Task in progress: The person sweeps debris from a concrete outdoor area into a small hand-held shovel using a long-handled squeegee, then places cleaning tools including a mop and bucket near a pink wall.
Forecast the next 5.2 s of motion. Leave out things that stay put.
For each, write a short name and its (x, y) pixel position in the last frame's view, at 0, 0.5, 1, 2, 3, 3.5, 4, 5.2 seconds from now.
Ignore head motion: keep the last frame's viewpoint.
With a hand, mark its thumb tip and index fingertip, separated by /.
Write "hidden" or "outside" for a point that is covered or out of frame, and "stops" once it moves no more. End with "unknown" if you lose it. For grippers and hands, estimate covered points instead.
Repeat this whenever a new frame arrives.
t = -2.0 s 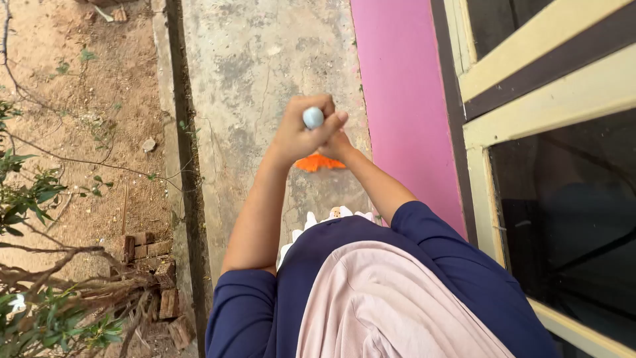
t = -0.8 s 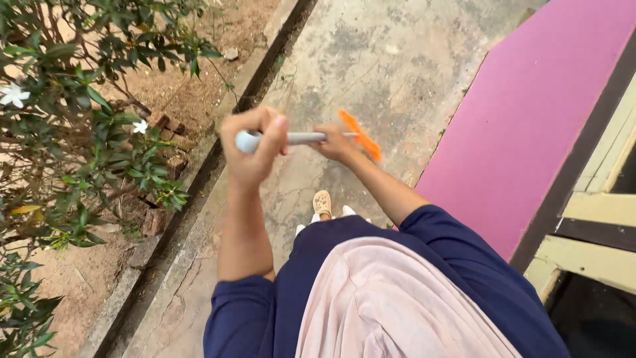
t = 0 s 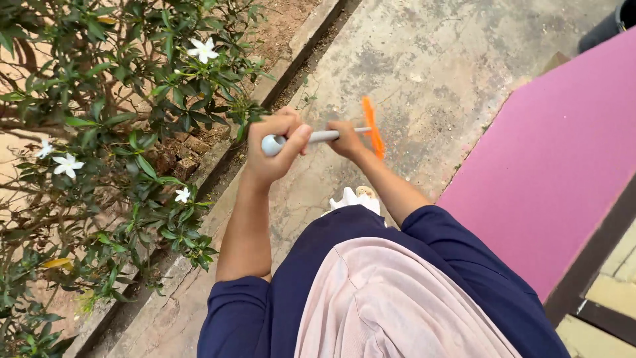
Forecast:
orange broom with long grey handle: (330, 135) (333, 108) (354, 76) (357, 82) outside outside outside outside
left hand: (309, 126)/(292, 147) (384, 120)/(369, 119) (382, 75)/(361, 84) (445, 57)/(418, 62) outside outside outside outside
right hand: (324, 138)/(328, 137) (327, 131)/(329, 129) (334, 99)/(334, 98) (340, 121)/(344, 118) (349, 46)/(351, 47) outside outside outside

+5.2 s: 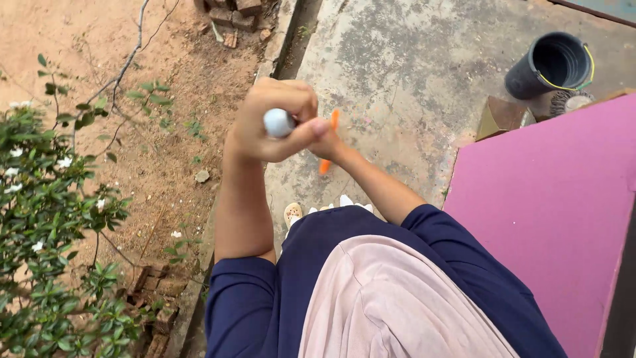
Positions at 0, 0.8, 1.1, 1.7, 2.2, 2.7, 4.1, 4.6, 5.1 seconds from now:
orange broom with long grey handle: (308, 132) (355, 132) (387, 202) (426, 237) (402, 240) (394, 237) (441, 225) (446, 191) (432, 181)
left hand: (323, 125)/(296, 133) (277, 52)/(293, 58) (399, 118)/(387, 129) (441, 282)/(428, 250) (438, 245)/(413, 234) (437, 240)/(410, 220) (475, 232)/(467, 206) (457, 217)/(443, 194) (476, 146)/(455, 138)
right hand: (299, 132)/(300, 130) (339, 136)/(351, 140) (376, 199)/(379, 204) (398, 208)/(406, 217) (390, 217)/(395, 217) (378, 216)/(388, 213) (430, 209)/(437, 213) (427, 173)/(433, 172) (416, 180)/(426, 179)

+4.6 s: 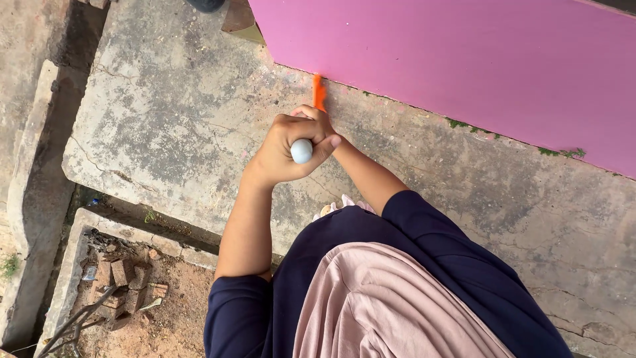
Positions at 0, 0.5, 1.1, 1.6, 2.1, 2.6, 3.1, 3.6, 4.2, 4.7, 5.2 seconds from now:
orange broom with long grey handle: (312, 123) (303, 131) (248, 79) (207, 50) (204, 40) (209, 73) (204, 166) (211, 146) (217, 129) (201, 123) (205, 204)
left hand: (335, 142)/(310, 155) (260, 113)/(251, 134) (172, 37)/(166, 65) (155, 11)/(145, 42) (206, 16)/(190, 35) (154, 33)/(144, 63) (104, 249)/(115, 253) (148, 102)/(157, 121) (60, 32)/(89, 61) (133, 122)/(167, 136) (168, 138)/(172, 163)
right hand: (296, 126)/(295, 119) (304, 132)/(303, 123) (258, 96)/(254, 88) (220, 80)/(217, 75) (210, 68)/(208, 65) (227, 98)/(220, 95) (225, 185)/(229, 177) (224, 160)/(228, 159) (237, 159)/(239, 159) (211, 137)/(206, 141) (232, 220)/(228, 222)

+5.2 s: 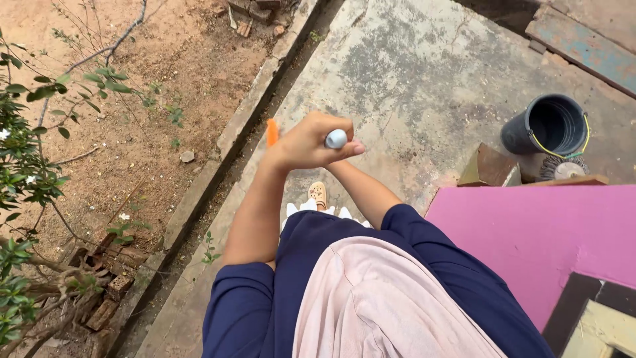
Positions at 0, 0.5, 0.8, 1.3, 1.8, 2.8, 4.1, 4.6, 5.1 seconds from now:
orange broom with long grey handle: (303, 139) (300, 98) (284, 68) (308, 61) (337, 27) outside outside outside outside
left hand: (362, 149)/(339, 143) (251, 57)/(243, 84) (331, 48)/(312, 53) (258, 10)/(244, 34) outside outside outside outside outside
right hand: (287, 146)/(286, 141) (301, 112)/(306, 112) (273, 91)/(275, 91) (315, 82)/(318, 84) (326, 59)/(331, 58) (356, 22)/(360, 24) outside outside outside

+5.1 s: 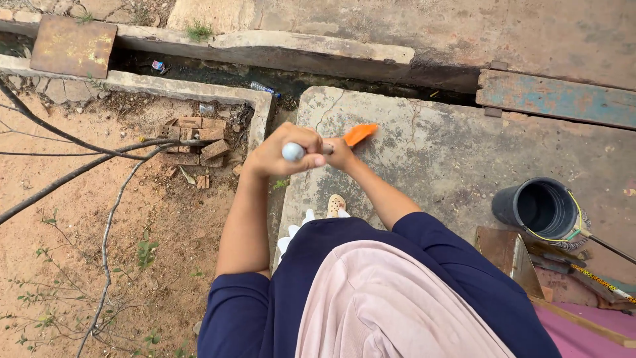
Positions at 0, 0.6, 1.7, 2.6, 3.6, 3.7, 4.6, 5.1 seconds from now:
orange broom with long grey handle: (327, 149) (340, 111) (395, 136) (475, 87) outside outside outside (634, 32)
left hand: (323, 164)/(304, 161) (369, 152)/(349, 144) (394, 111)/(375, 117) (518, 20)/(491, 25) outside outside outside outside
right hand: (316, 156)/(319, 153) (324, 113)/(329, 118) (380, 144)/(384, 148) (444, 107)/(446, 113) (590, 67)/(581, 84) (588, 80)/(585, 92) (567, 72)/(571, 72) (550, 53)/(550, 59)

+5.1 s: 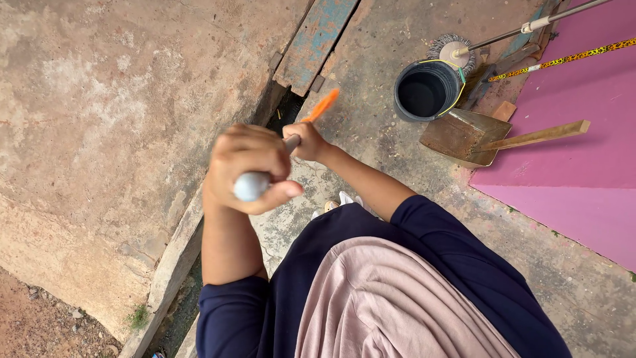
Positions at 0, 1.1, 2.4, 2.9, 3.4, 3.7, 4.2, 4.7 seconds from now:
orange broom with long grey handle: (294, 141) (382, 145) (460, 221) (441, 221) (434, 218) (460, 259) (445, 228) (431, 216)
left hand: (300, 184)/(276, 182) (392, 199)/(382, 177) (462, 254)/(443, 235) (456, 262)/(434, 246) (448, 265)/(429, 248) (476, 289)/(457, 273) (479, 270)/(455, 252) (438, 245)/(416, 231)
right hand: (283, 146)/(289, 144) (359, 143)/(365, 149) (449, 202)/(456, 201) (425, 197)/(430, 194) (412, 195)/(416, 191) (448, 233)/(457, 237) (416, 209)/(430, 204) (421, 199)/(426, 193)

